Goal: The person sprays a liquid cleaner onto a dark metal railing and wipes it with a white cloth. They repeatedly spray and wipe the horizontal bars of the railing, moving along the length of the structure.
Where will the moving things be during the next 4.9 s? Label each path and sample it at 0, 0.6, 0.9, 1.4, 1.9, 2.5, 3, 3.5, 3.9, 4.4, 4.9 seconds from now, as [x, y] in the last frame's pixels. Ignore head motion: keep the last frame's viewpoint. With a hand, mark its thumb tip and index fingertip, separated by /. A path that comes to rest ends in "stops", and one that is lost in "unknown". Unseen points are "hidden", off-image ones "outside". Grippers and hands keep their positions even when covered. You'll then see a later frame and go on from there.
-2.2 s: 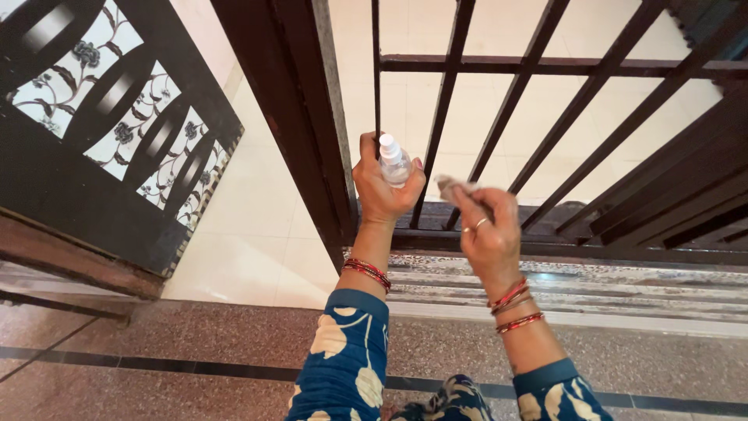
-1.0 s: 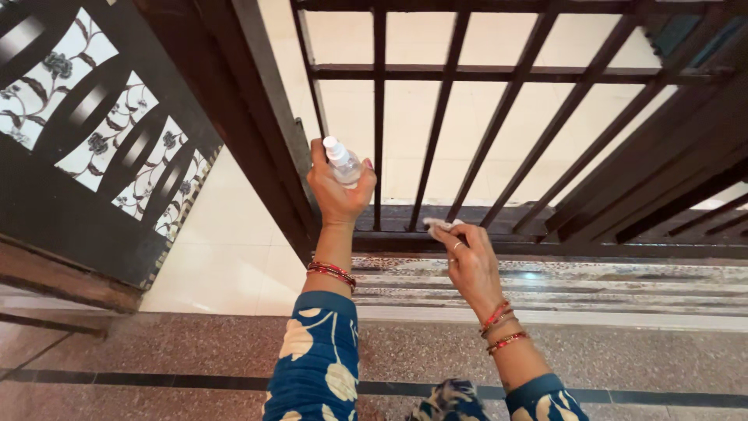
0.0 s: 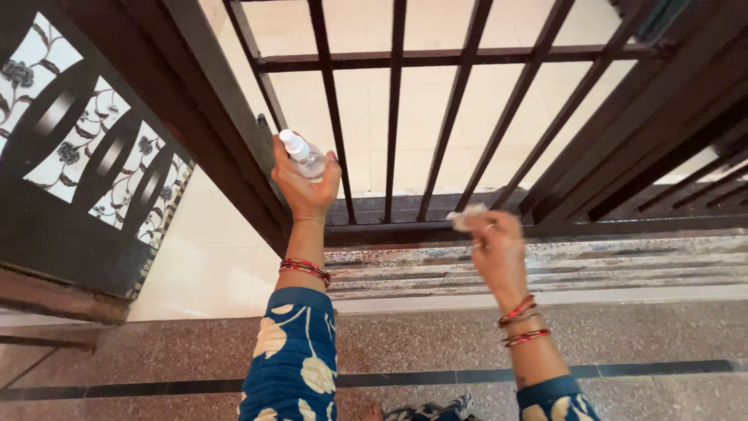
white cloth: [467, 218] [496, 187] [499, 215] [534, 183] [528, 217] [449, 224] [403, 228] [348, 232] [337, 213] [396, 164] [376, 221]
right hand: [476, 230]/[467, 219] [492, 206]/[486, 188] [511, 227]/[503, 212] [533, 197]/[546, 179] [534, 235]/[539, 211] [432, 240]/[439, 223] [331, 247]/[330, 237] [362, 233]/[349, 221] [349, 217]/[337, 202] [404, 174]/[394, 160] [393, 231]/[374, 215]

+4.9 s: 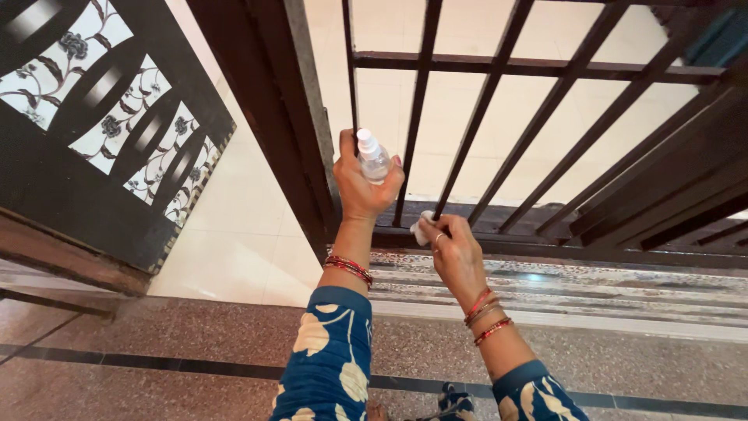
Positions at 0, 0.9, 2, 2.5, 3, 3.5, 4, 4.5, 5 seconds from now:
small clear spray bottle: [373, 157] [366, 154] [362, 152] [360, 151] [357, 149] [354, 151] [350, 150] [356, 154] [366, 157]
white cloth: [423, 228] [459, 228] [514, 235] [560, 203] [588, 224] [601, 202] [571, 246] [498, 241] hidden
right hand: [439, 239]/[422, 222] [469, 242]/[457, 224] [526, 249]/[520, 240] [564, 219]/[561, 197] [590, 247]/[591, 225] [600, 212]/[611, 195] [581, 262]/[588, 235] [491, 253]/[494, 232] [381, 251]/[371, 230]

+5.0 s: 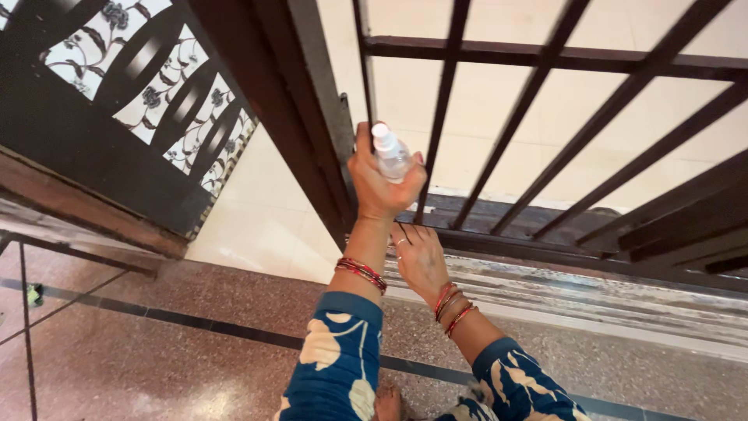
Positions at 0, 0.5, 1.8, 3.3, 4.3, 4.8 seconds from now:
white cloth: hidden hidden [491, 177] [590, 213] [699, 204] [586, 255]
right hand: [402, 248]/[393, 225] [376, 252]/[374, 238] [498, 190]/[493, 179] [598, 228]/[609, 214] [718, 224]/[713, 218] [592, 260]/[604, 249]

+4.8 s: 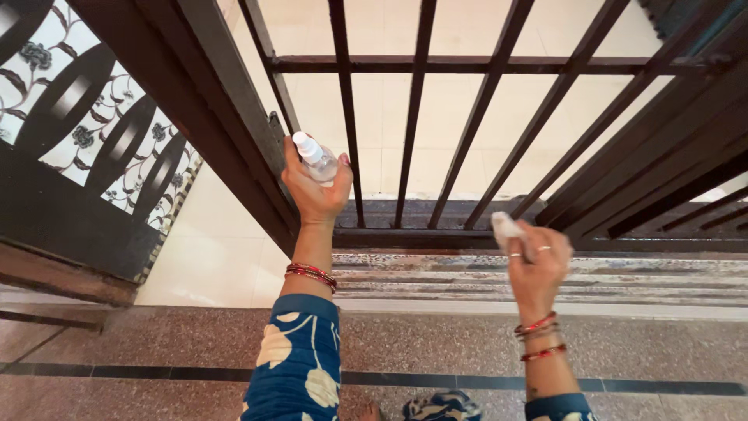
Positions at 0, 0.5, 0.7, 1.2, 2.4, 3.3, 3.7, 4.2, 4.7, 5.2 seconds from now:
white cloth: [506, 230] [581, 178] [546, 207] [538, 238] hidden hidden [482, 231] [410, 229] [499, 243] [523, 196]
right hand: [512, 234]/[518, 222] [571, 191]/[577, 179] [543, 221]/[545, 209] [538, 248]/[541, 232] [338, 243]/[341, 241] [352, 258]/[341, 248] [486, 247]/[479, 235] [413, 245]/[401, 230] [502, 252]/[500, 234] [518, 203]/[520, 188]

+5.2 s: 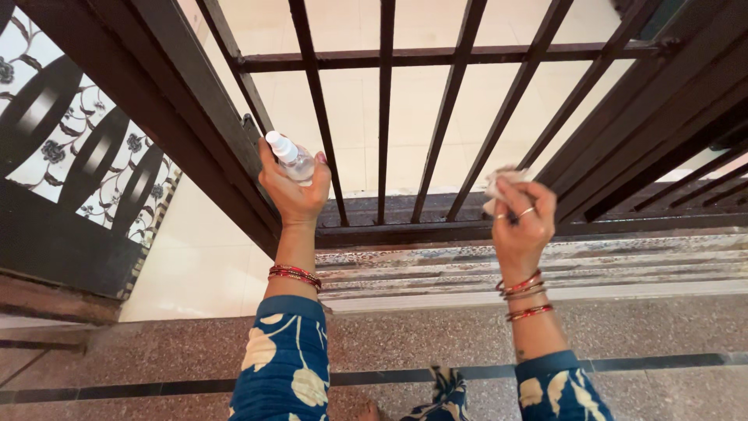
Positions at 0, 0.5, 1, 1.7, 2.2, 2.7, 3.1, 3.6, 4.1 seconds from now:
white cloth: [504, 187] [545, 198] [532, 190] [513, 235] [450, 217] [333, 212] [411, 205] [530, 241] [552, 148]
right hand: [500, 195]/[501, 180] [549, 222]/[545, 204] [531, 199]/[533, 184] [517, 247]/[512, 231] [426, 239]/[437, 222] [318, 257]/[319, 237] [399, 229]/[406, 221] [536, 246]/[540, 236] [568, 149]/[578, 126]

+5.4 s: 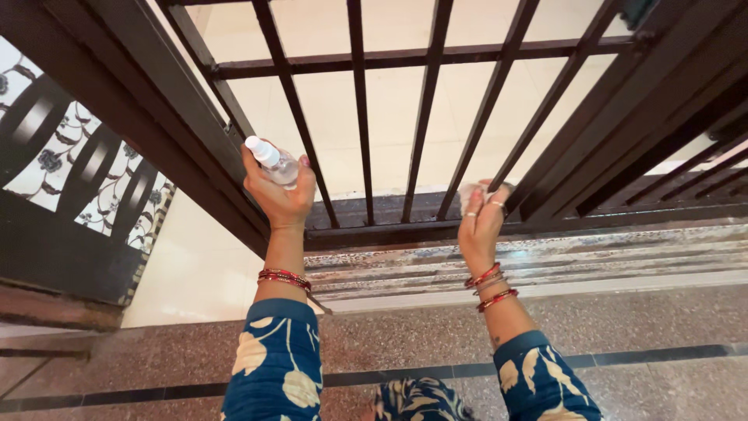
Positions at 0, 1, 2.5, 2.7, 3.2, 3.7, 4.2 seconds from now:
white cloth: [475, 195] [438, 180] [405, 209] [401, 199] [360, 179] [363, 218] [326, 211]
right hand: [481, 190]/[483, 183] [453, 176]/[452, 167] [409, 228]/[398, 208] [402, 217]/[396, 198] [367, 199]/[353, 180] [372, 236]/[357, 217] [333, 222]/[318, 210]

